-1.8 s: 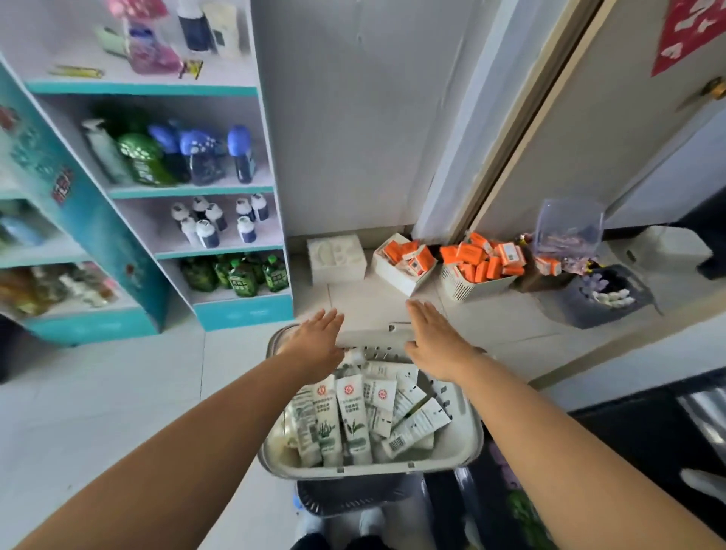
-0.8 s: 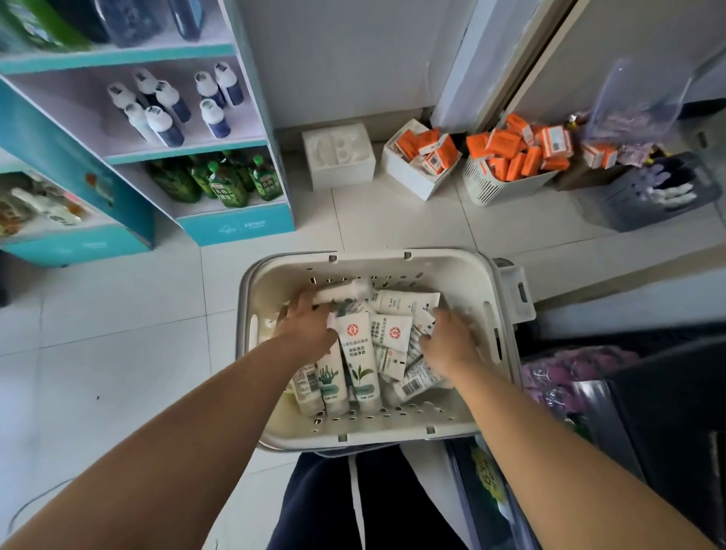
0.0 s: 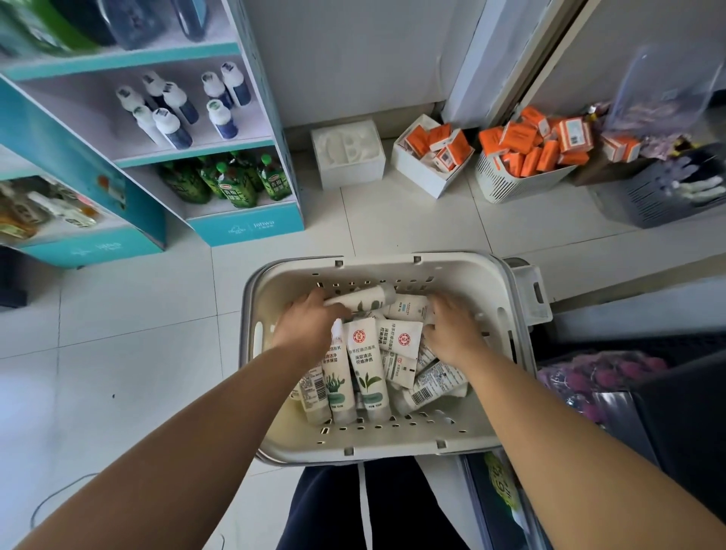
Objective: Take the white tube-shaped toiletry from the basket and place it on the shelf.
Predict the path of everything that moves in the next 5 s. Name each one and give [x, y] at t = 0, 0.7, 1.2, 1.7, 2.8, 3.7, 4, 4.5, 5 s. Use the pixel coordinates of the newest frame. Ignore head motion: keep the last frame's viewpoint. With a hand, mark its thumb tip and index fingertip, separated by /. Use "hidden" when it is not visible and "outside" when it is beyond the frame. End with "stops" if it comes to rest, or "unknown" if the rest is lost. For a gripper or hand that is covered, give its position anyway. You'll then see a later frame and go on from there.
white tube with green leaf print: [358, 301] [344, 297] [334, 309] [332, 306] [351, 299] outside hidden hidden hidden
white tube with green leaf print: [424, 356] [432, 350] [435, 356] [436, 350] [460, 326] hidden hidden hidden hidden
left hand: [317, 322]/[350, 308] [334, 287]/[327, 274] [323, 299]/[318, 287] [324, 295]/[315, 281] [351, 267]/[339, 255] outside unknown
right hand: [427, 323]/[427, 297] [440, 315]/[441, 310] [446, 331]/[452, 324] [457, 340]/[449, 325] [508, 292]/[499, 285] outside unknown

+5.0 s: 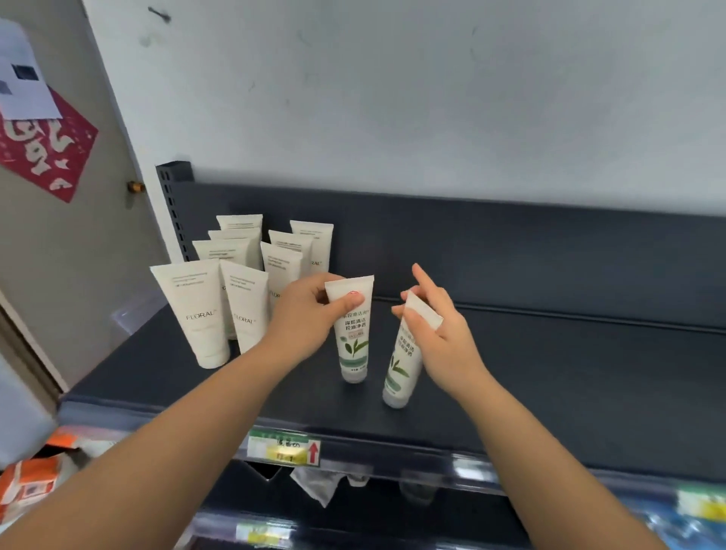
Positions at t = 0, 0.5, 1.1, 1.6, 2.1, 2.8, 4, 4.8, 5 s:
white tube with green leaf print: [352, 329] [360, 329] [362, 286] [364, 282] stops
white tube with green leaf print: [408, 352] [402, 353] [400, 296] [398, 290] stops
left hand: [358, 294]/[354, 287] [365, 331]/[356, 293] [363, 287]/[349, 242] [373, 294]/[340, 237] [358, 346]/[341, 290] [132, 496]/[109, 422] outside outside outside
right hand: [406, 306]/[410, 264] [402, 336]/[403, 318] [408, 281]/[407, 262] [403, 281]/[410, 240] [424, 321]/[418, 284] [232, 426]/[222, 376] outside outside outside

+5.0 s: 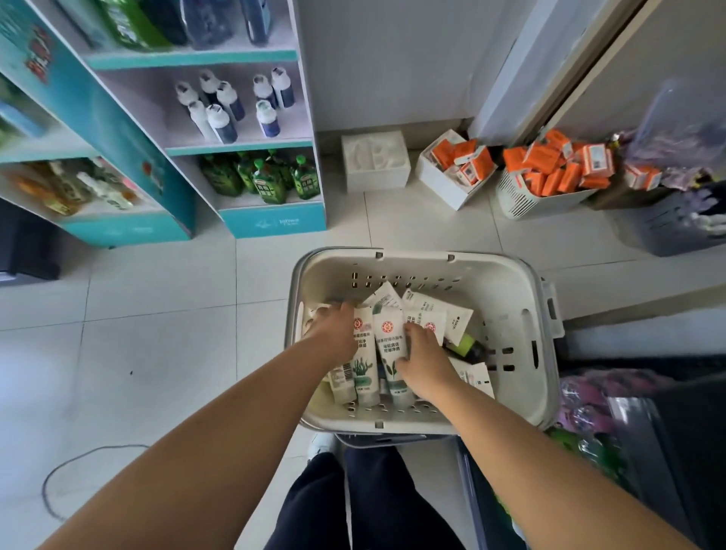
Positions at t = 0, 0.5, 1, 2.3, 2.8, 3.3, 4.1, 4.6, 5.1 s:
white tube with seaweed print: [363, 357] [366, 357] [371, 348] outside hidden hidden hidden hidden hidden
white tube with green leaf print: [392, 356] [392, 357] [409, 339] outside hidden hidden hidden hidden hidden
left hand: [348, 341]/[354, 302] [365, 328]/[366, 301] [380, 331]/[375, 314] outside unknown
right hand: [398, 360]/[404, 326] [394, 360]/[397, 342] [409, 356]/[414, 331] outside unknown

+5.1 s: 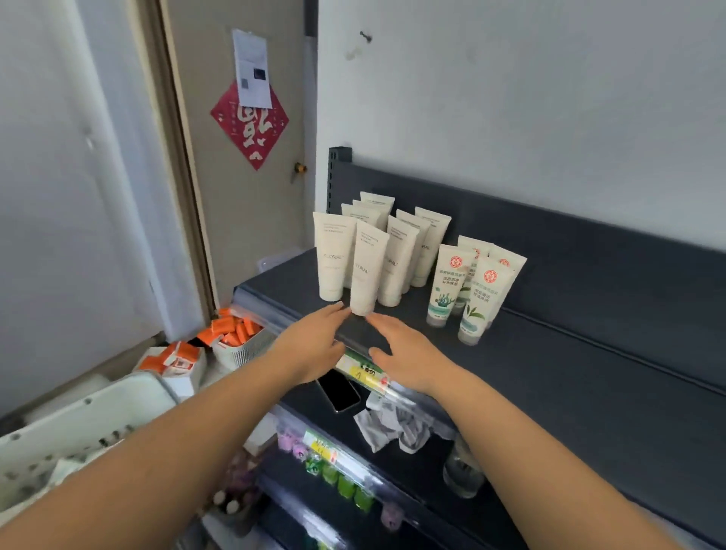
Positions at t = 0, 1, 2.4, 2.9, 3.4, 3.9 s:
white tube with green leaf print: hidden outside [13, 537] [15, 533] [36, 514] [9, 466]
white tube with green leaf print: [55, 464] [55, 464] [73, 472] [85, 470] [94, 466] [79, 430]
left hand: [339, 337]/[349, 298] outside [28, 528]/outside [29, 513]/[15, 522] [49, 514]/[31, 519] [22, 461]/[10, 455]
right hand: [369, 347]/[366, 310] [93, 354]/[95, 318] [117, 466]/[118, 441] [117, 456]/[119, 451] [118, 454]/[120, 450] [99, 410]/[100, 411]

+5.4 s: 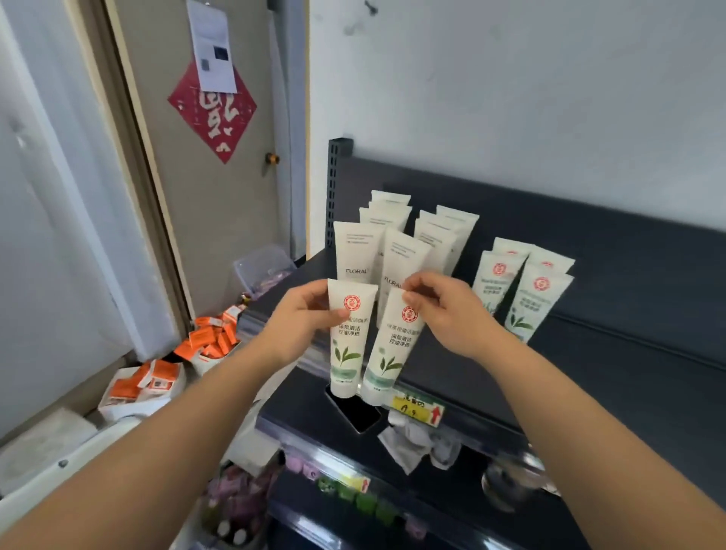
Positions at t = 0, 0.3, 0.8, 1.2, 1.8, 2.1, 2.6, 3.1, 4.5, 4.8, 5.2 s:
white tube with green leaf print: [348, 338] [471, 310] [525, 320] [520, 321] [492, 317] stops
white tube with green leaf print: [394, 345] [488, 322] [550, 337] [543, 337] [529, 347] stops
white tube with green leaf print: outside outside outside outside outside outside outside outside outside [82, 545] outside
left hand: [345, 317]/[352, 299] [442, 289]/[447, 270] [485, 295]/[491, 279] [480, 304]/[481, 283] [393, 334]/[394, 294] [255, 352]/[258, 292] outside outside outside outside [73, 546]/outside
right hand: [404, 293]/[399, 296] [496, 266]/[491, 266] [552, 294]/[545, 286] [537, 298]/[535, 291] [460, 292]/[443, 259] [331, 321]/[306, 278] [106, 397]/[82, 338] [54, 472]/[35, 422] [118, 535]/[110, 537] [117, 500]/[100, 503] [167, 534]/[155, 534]

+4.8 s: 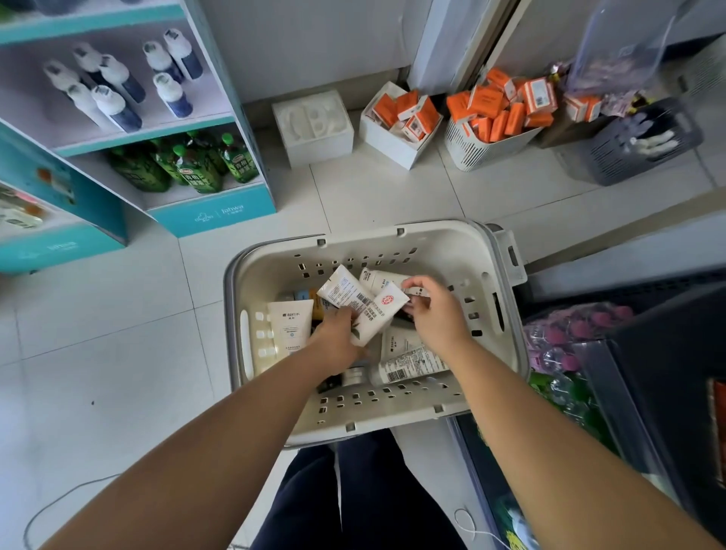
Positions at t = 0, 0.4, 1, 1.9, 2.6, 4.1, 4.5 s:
white tube with green leaf print: [378, 314] [358, 311] [331, 320] [321, 311] [463, 341] hidden hidden
white tube with green leaf print: [410, 365] [405, 366] [388, 353] [391, 319] [566, 411] hidden hidden
left hand: [370, 351]/[356, 314] [376, 317]/[354, 298] [346, 313]/[334, 300] [326, 286]/[327, 285] [481, 274]/[494, 266] unknown
right hand: [417, 299]/[402, 288] [437, 360]/[420, 341] [392, 318]/[405, 304] [412, 302]/[404, 298] [603, 310]/[589, 296] unknown

